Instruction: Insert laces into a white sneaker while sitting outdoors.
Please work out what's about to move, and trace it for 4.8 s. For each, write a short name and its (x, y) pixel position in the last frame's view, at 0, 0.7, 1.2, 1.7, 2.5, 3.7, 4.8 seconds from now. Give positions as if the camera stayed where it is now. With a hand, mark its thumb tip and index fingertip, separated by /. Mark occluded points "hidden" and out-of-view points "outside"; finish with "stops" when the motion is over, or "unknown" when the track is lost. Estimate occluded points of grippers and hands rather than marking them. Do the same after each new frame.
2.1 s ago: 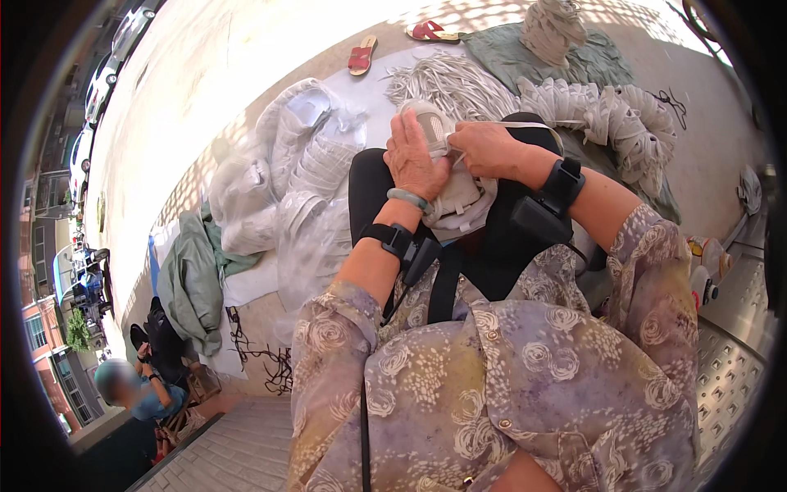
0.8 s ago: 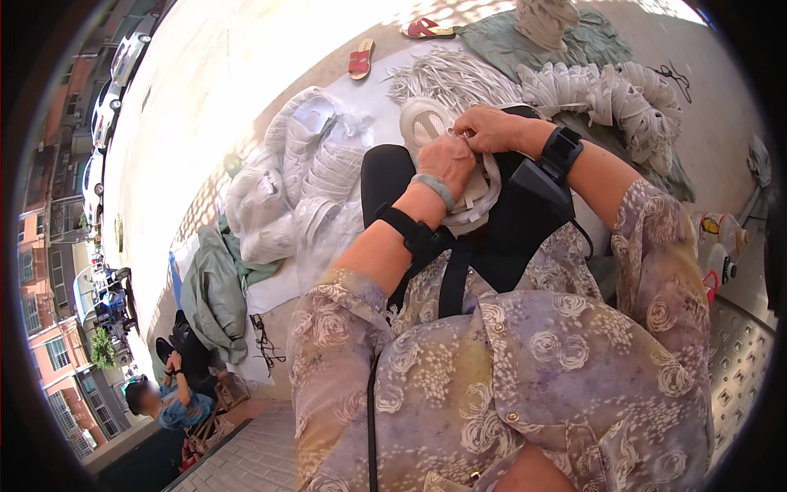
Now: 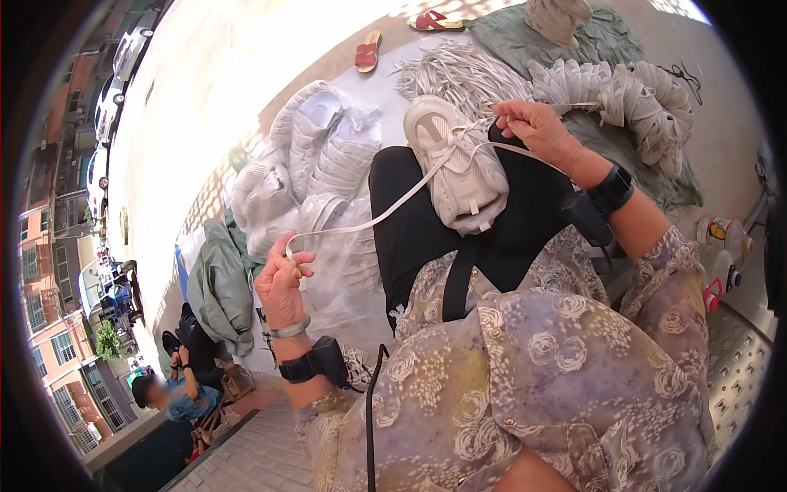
white sneaker: (455, 165) (455, 165) (455, 165) (455, 165) (455, 165) (426, 165) (433, 161)
white shoelace: (448, 150) (444, 145) (443, 137) (423, 155) (511, 222) (496, 205) (503, 199)
left hand: (290, 263)/(300, 264) (418, 149)/(420, 153) (439, 153)/(436, 137) (437, 154)/(416, 109) (486, 247)/(483, 249) (494, 217)/(493, 231) (493, 213)/(496, 226)
right hand: (508, 123)/(495, 114) (450, 153)/(444, 157) (443, 149)/(436, 153) (436, 147)/(433, 147) (680, 14)/(673, 13) (450, 126)/(447, 126) (464, 130)/(472, 129)

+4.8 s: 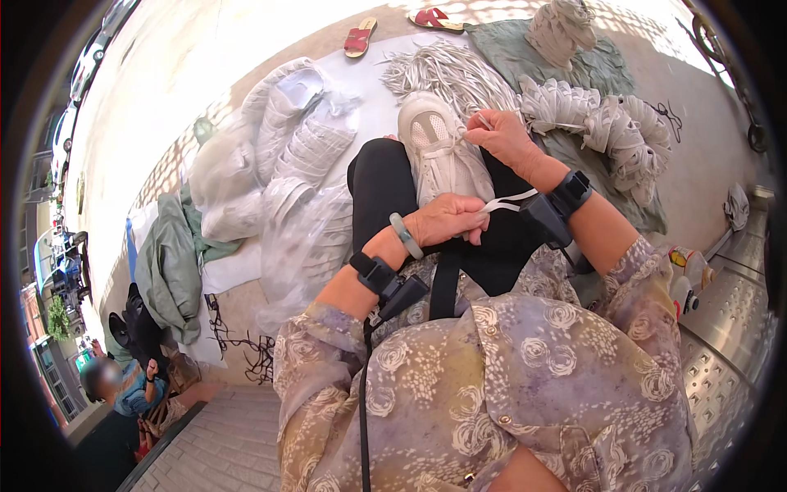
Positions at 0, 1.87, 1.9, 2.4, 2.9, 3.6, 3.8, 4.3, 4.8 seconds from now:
white sneaker: (443, 157) (443, 180) (443, 179) (434, 191) (430, 190) (445, 174) (447, 171) (451, 166) (453, 168)
white shoelace: (494, 205) (453, 164) (452, 163) (448, 179) (447, 185) (445, 173) stops
left hand: (486, 219)/(485, 231) (507, 221)/(501, 229) (507, 220)/(502, 227) (500, 225)/(497, 230) (510, 224)/(503, 235) (510, 226)/(502, 236) (505, 227)/(497, 237) (499, 229)/(497, 238) (502, 214)/(501, 226)
right hand: (465, 133)/(471, 132) (450, 116)/(452, 117) (446, 122)/(448, 121) (441, 147)/(437, 144) (425, 149)/(422, 146) (439, 126)/(444, 125) (459, 125)/(458, 129) (447, 142)/(452, 142) (441, 139)/(442, 138)

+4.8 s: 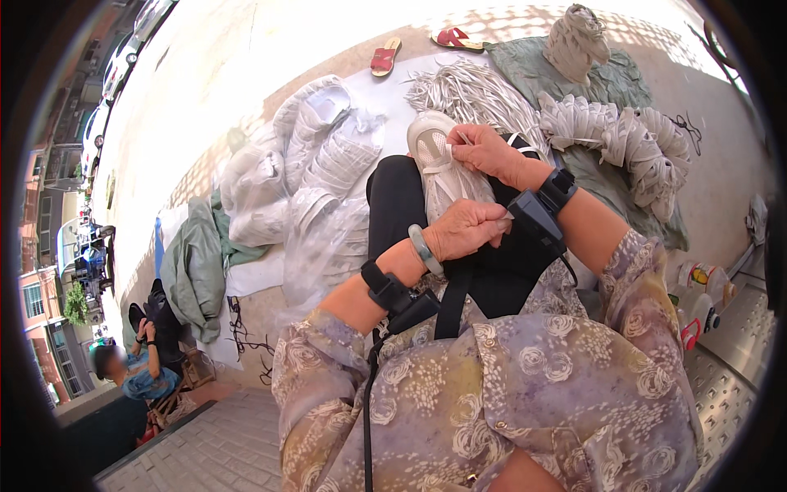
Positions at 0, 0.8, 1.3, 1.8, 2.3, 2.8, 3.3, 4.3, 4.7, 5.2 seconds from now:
white shoelace: (450, 180) (451, 178) (450, 177) (450, 179) (454, 178) (449, 177) (452, 185) (453, 198) (454, 192) (444, 172)
left hand: (506, 222)/(506, 235) (500, 224)/(498, 239) (505, 226)/(500, 241) (501, 242)/(491, 256) (520, 241)/(508, 254) (510, 227)/(502, 238) (525, 259)/(501, 261) (518, 269)/(500, 266) (523, 264)/(507, 261) (524, 238)/(520, 234)
right hand: (451, 152)/(452, 150) (456, 148)/(457, 149) (451, 154)/(452, 151) (450, 154)/(453, 154) (444, 142)/(454, 145) (438, 152)/(451, 143) (442, 153)/(453, 147) (433, 165)/(427, 160) (440, 150)/(448, 142) (461, 157)/(461, 149)

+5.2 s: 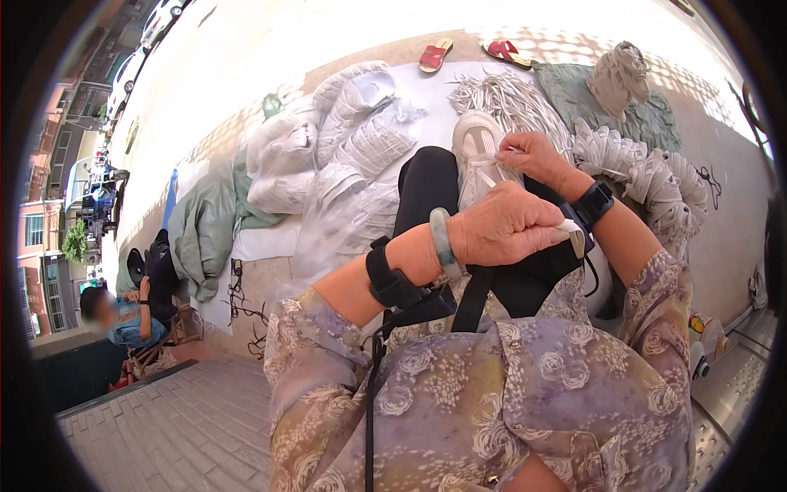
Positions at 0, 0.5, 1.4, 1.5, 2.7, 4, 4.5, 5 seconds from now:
white shoelace: (487, 170) (499, 170) (486, 175) (486, 174) (495, 165) (488, 174) (466, 167) (434, 163)
left hand: (559, 240)/(554, 237) (565, 269)/(565, 261) (326, 233)/(325, 232) (338, 223)/(336, 222) (484, 191)/(483, 178) (309, 241)/(311, 238) (192, 238)/(192, 238) (148, 219)/(149, 221)
right hand: (500, 161)/(501, 154) (500, 206)/(492, 192) (619, 209)/(616, 199) (611, 204)/(607, 193) (519, 193)/(527, 196) (668, 206)/(667, 199) unknown

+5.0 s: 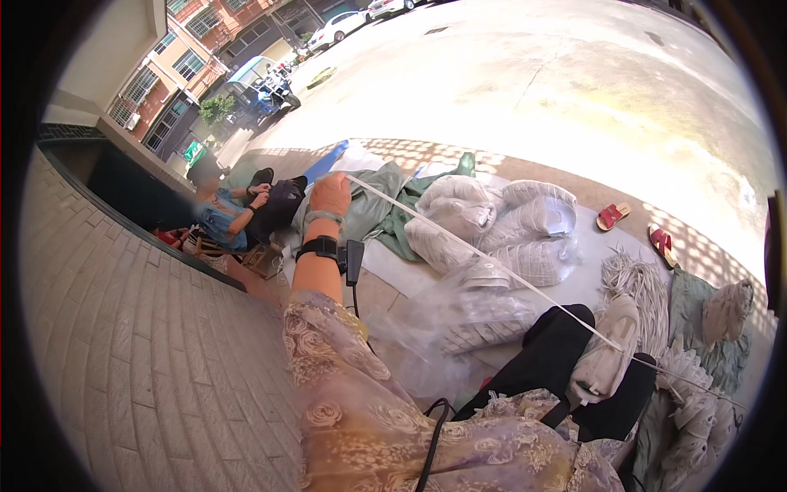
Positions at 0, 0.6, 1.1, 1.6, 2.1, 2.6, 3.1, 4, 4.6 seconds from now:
white shoelace: (595, 332) (613, 348) (618, 342) (624, 345) (614, 342) (608, 332) (609, 332) (606, 334) (601, 331)
left hand: (348, 181)/(345, 183) (592, 369)/(580, 373) (604, 362)/(604, 357) (604, 362)/(604, 357) (597, 330)/(595, 334) (599, 332)/(595, 337) (602, 330)/(596, 332) (590, 355)/(599, 333) (589, 349)/(601, 339)
right hand: (720, 415)/(716, 423) (619, 374)/(614, 376) (630, 352)/(629, 353) (629, 350)/(629, 351) (626, 353)/(627, 357) (615, 359)/(615, 348) (615, 356)/(617, 344) (599, 355)/(603, 351) (601, 349)/(604, 348)

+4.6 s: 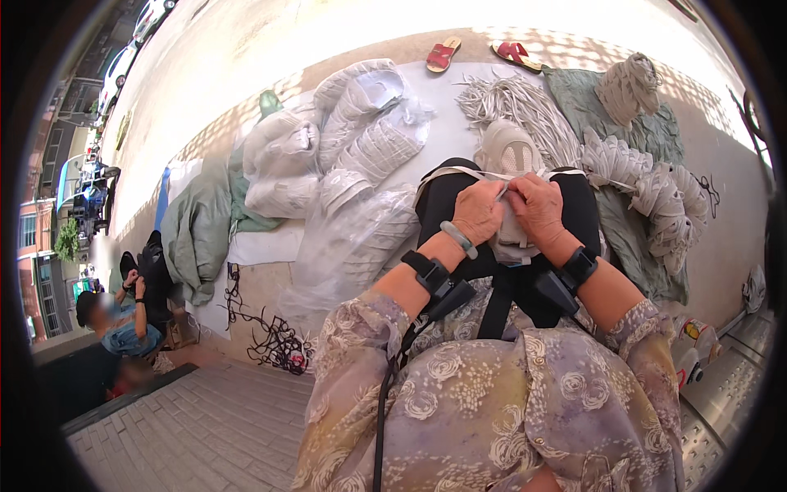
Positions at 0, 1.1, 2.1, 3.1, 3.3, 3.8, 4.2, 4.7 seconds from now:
white sneaker: (509, 187) (523, 193) (523, 193) (532, 196) (529, 197) stops
white shoelace: (497, 176) (528, 191) (531, 186) (540, 178) (539, 181) (540, 188) (529, 190) (481, 191)
left hand: (496, 203)/(503, 184) (503, 180)/(493, 167) (513, 190)/(510, 196) (531, 197)/(531, 190) (532, 197)/(530, 189) (534, 197)/(530, 187) (490, 215)/(488, 206) (318, 286)/(311, 284)
right hand: (511, 195)/(513, 192) (613, 245)/(619, 239) (541, 209)/(545, 194) (548, 219)/(558, 188) (542, 211)/(546, 186) (551, 204)/(544, 193) (550, 218)/(553, 187) (548, 203)/(555, 167)

